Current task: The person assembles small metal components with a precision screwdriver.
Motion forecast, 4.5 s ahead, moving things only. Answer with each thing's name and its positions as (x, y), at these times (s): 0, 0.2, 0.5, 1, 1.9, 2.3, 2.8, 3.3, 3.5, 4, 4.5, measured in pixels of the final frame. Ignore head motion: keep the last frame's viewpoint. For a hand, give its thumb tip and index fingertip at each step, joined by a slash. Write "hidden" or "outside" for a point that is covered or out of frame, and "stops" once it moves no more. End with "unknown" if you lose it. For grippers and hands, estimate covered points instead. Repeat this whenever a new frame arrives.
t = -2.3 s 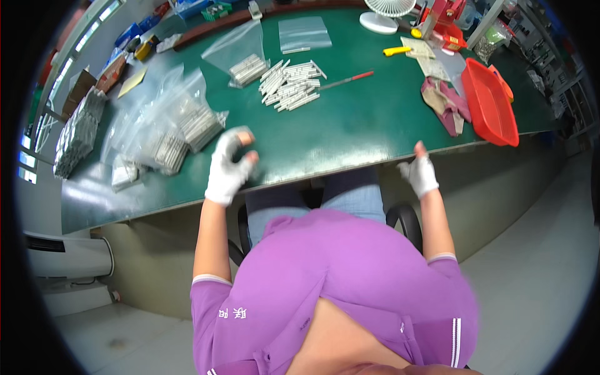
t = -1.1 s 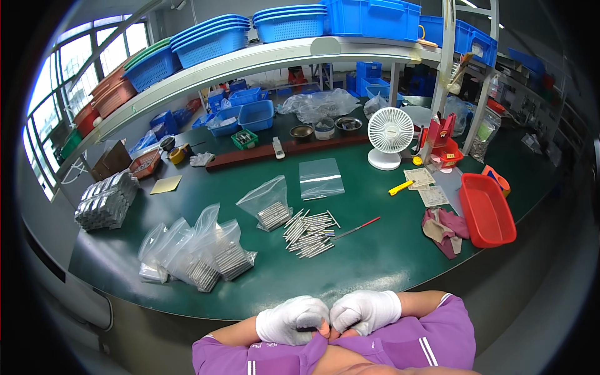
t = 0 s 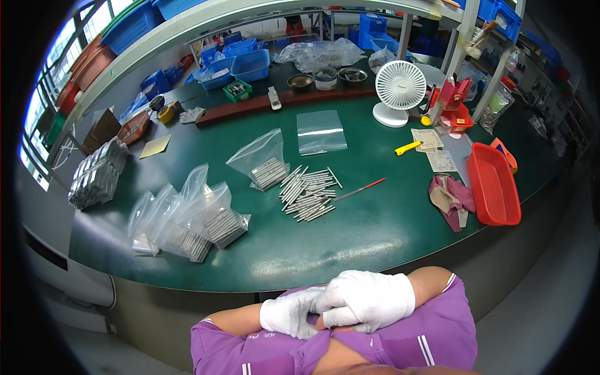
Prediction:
red-handled needle file: (360, 189) (360, 189) (360, 189) (360, 189) (357, 191) (372, 186) stops
left hand: (333, 338)/(351, 311) (331, 339)/(353, 316) (326, 342)/(350, 319) (326, 339)/(325, 323) (308, 236)/(308, 215) (310, 246)/(313, 225) (293, 235)/(290, 225) (299, 238)/(297, 232) (300, 237)/(297, 232) (309, 226)/(304, 224) (282, 217)/(282, 214)
right hand: (342, 327)/(324, 323) (347, 329)/(342, 324) (342, 334)/(343, 322) (340, 334)/(341, 330) (358, 195)/(355, 189) (342, 221)/(337, 209) (341, 230)/(337, 220) (330, 230)/(330, 224) (325, 223)/(325, 218) (324, 221)/(326, 216) (328, 217)/(330, 211)

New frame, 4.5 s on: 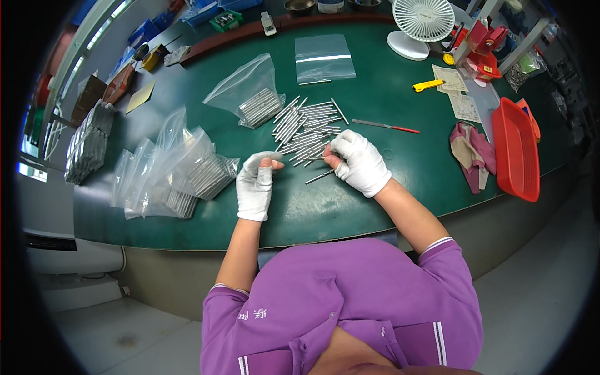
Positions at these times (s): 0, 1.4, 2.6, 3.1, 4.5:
yellow utility knife: (428, 85) (428, 85) (438, 88) (333, 153) (330, 154)
silver metal rod: (319, 155) (318, 153) (306, 148) (303, 150) (310, 151)
left hand: (276, 160)/(276, 156) (310, 159)/(307, 158) (311, 154)/(313, 145) (306, 158)/(305, 145) (311, 160)/(314, 152)
right hand: (331, 159)/(333, 152) (331, 158)/(333, 144) (430, 99)/(434, 84) (335, 153)/(321, 144) (333, 158)/(318, 147)

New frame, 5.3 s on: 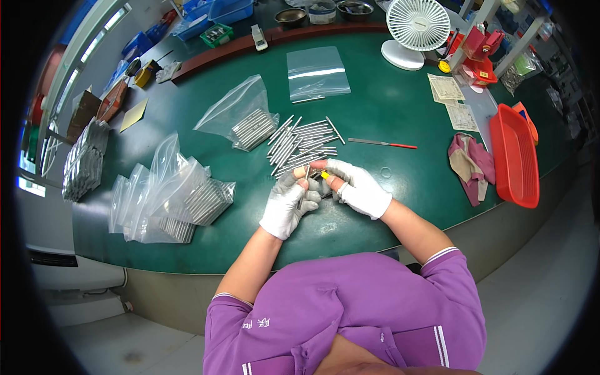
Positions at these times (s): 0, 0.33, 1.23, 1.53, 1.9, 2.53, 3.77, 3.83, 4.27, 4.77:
yellow utility knife: (326, 175) (326, 175) (327, 177) (327, 176) (328, 177) (330, 175) (376, 131) (392, 130) (344, 156) (328, 171)
left hand: (304, 181)/(307, 170) (308, 183)/(309, 168) (303, 182)/(308, 173) (309, 182)/(311, 174) (312, 184)/(310, 173) (304, 178)/(314, 175) (299, 174)/(315, 176) (299, 174)/(317, 177) stops
right hand: (330, 182)/(316, 167) (331, 183)/(317, 168) (331, 183)/(315, 169) (332, 185)/(317, 171) (330, 183)/(315, 170) (330, 181)/(316, 168) (374, 133)/(372, 118) (383, 126)/(386, 114) (344, 160)/(335, 142) (330, 176)/(316, 165)

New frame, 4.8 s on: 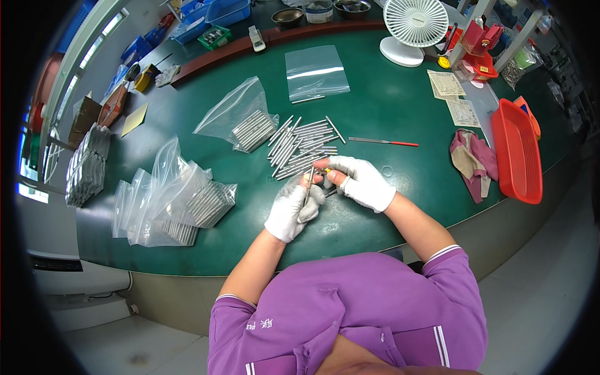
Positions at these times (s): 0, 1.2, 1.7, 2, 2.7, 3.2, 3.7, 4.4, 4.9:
yellow utility knife: (328, 172) (327, 168) (422, 116) (424, 114) (343, 178) (342, 184) (331, 181) (331, 188) (338, 193)
silver metal rod: (309, 186) (314, 180) (309, 185) (295, 180) hidden hidden hidden hidden (280, 194)
silver metal rod: (329, 194) (329, 194) (329, 194) (329, 194) (315, 189) (306, 192) (312, 196) (318, 200) (302, 190)
left hand: (302, 178)/(320, 180) (310, 181)/(315, 177) (303, 182)/(314, 178) (289, 177)/(301, 169) (287, 193)/(285, 184) (308, 194)/(305, 187) (312, 195)/(311, 189) (316, 199)/(321, 193) (298, 190)/(301, 184)
right hand: (331, 176)/(317, 165) (328, 170)/(317, 157) (407, 113)/(419, 108) (407, 115)/(419, 106) (334, 187)/(336, 178) (326, 197)/(327, 187) (333, 182)/(319, 176) (331, 190)/(318, 183) (327, 209)/(323, 196)

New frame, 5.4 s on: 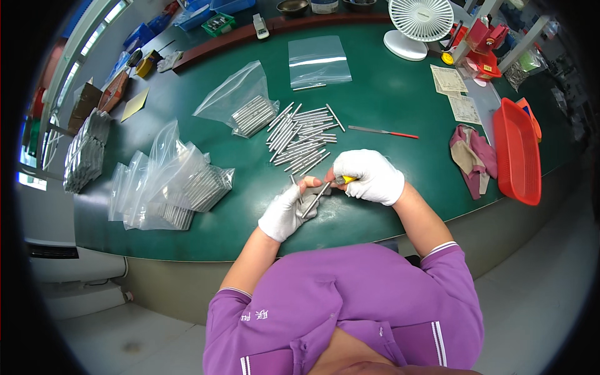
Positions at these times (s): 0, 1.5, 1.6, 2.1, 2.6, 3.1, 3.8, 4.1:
yellow utility knife: (348, 179) (332, 173) (332, 173) (328, 174) hidden hidden (345, 153) (340, 157)
silver metal rod: (296, 187) (293, 182) (292, 182) (293, 182) (297, 186) (294, 185) (271, 177) (260, 179)
silver metal rod: (316, 200) (310, 194) (310, 194) (310, 194) (314, 195) (311, 193) (277, 175) (263, 177)
left hand: (305, 183)/(315, 180) (312, 186)/(315, 184) (312, 186)/(314, 184) (315, 186)/(313, 183) (320, 190)/(316, 184) (316, 186)/(314, 181) (281, 172)/(289, 172) (269, 170)/(281, 169)
right hand: (339, 186)/(332, 178) (329, 180)/(317, 169) (329, 180)/(318, 168) (328, 181)/(318, 168) (329, 177)/(319, 165) (340, 157)/(332, 144) (343, 152)/(341, 148) (340, 158)/(339, 153)

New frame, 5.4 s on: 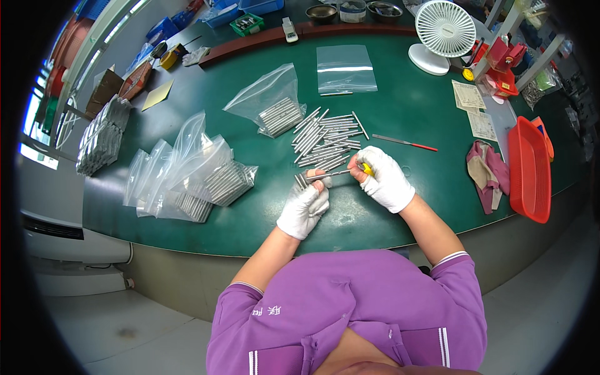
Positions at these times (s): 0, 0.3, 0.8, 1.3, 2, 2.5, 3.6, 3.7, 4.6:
yellow utility knife: (367, 169) (367, 169) (366, 172) (356, 171) (354, 178) stops
silver metal rod: (299, 183) (300, 183) (317, 191) (312, 190) (315, 191) stops
silver metal rod: (304, 182) (304, 182) (321, 191) (316, 189) (320, 191) stops
silver metal rod: (328, 174) (329, 175) (336, 199) (333, 195) (334, 198) stops
left hand: (317, 183)/(322, 172) (318, 184)/(322, 174) (337, 199)/(344, 189) (333, 192)/(340, 184) (331, 191)/(347, 190) (330, 194)/(349, 193) (328, 190)/(346, 196) (330, 191)/(347, 196) (332, 194)/(345, 202)
right hand: (352, 172)/(358, 165) (353, 171)/(358, 167) (349, 178)/(349, 170) (356, 176)/(343, 166) (352, 181)/(341, 175) (352, 181)/(340, 177) (353, 182)/(339, 177) (352, 182)/(338, 176) (352, 184)/(338, 182)

